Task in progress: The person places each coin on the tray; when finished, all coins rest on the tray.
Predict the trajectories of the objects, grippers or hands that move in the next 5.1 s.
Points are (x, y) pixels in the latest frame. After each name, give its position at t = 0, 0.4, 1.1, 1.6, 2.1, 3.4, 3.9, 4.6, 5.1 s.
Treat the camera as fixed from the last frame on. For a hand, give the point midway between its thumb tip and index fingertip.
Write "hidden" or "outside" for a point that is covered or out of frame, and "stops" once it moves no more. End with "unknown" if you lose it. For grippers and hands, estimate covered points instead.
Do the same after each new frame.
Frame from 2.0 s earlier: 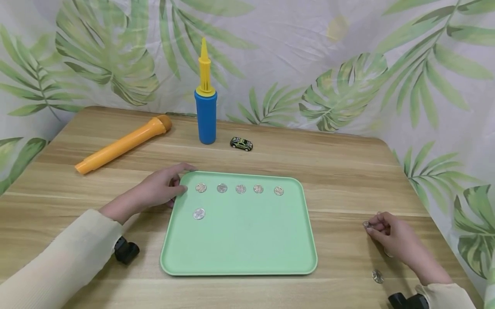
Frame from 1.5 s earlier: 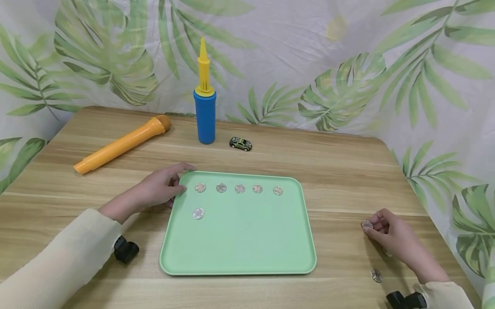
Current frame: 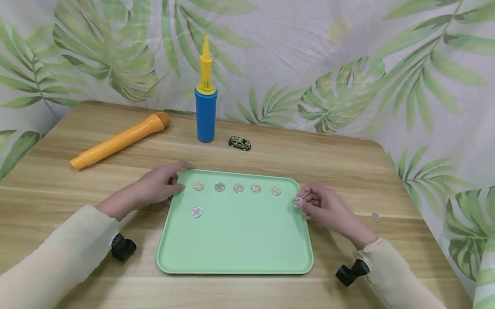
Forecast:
silver coin: (298, 202) (258, 204) (229, 211) (218, 212) stops
right hand: (289, 202) (249, 204) (220, 211) (210, 212) (211, 211) (285, 199) (334, 205) (365, 215) (366, 215)

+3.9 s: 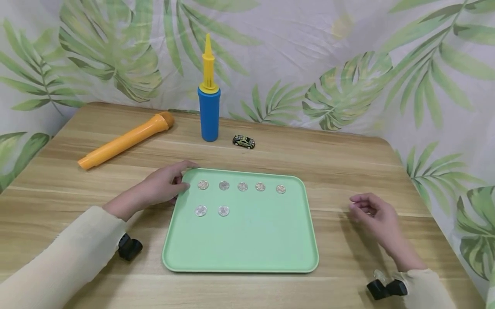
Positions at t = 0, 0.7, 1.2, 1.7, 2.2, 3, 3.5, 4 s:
silver coin: (383, 215) (383, 214) (384, 215) (382, 209) (337, 190) (254, 203) (244, 210) (244, 210)
right hand: (340, 203) (372, 213) (373, 214) (370, 206) (326, 190) (247, 202) (236, 209) (236, 210)

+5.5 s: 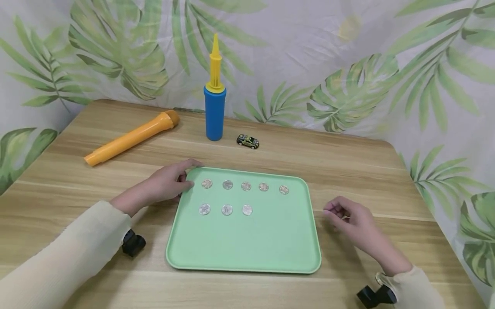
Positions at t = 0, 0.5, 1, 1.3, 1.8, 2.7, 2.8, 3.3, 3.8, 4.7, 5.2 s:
silver coin: (393, 254) (393, 254) (393, 254) (393, 254) (394, 252) (389, 246) (384, 237) (334, 209) (282, 207) (266, 212) (266, 212)
right hand: (313, 211) (361, 227) (379, 241) (380, 245) (382, 252) (377, 242) (372, 236) (322, 209) (273, 207) (257, 211) (259, 209)

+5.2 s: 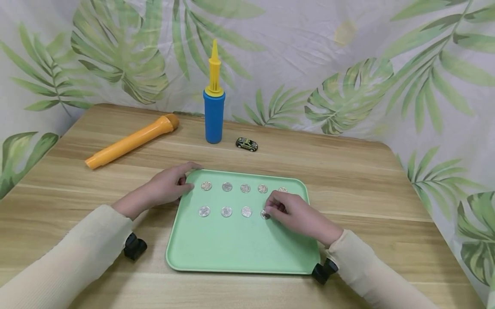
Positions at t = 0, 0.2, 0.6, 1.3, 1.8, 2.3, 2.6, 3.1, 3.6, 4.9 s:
silver coin: (380, 279) (380, 279) (380, 279) (380, 279) (380, 279) (380, 279) (379, 278) (379, 276) (380, 275) (291, 212)
right hand: (258, 210) (260, 209) (275, 211) (332, 232) (359, 258) (365, 270) (365, 272) (364, 271) (367, 272) (282, 212)

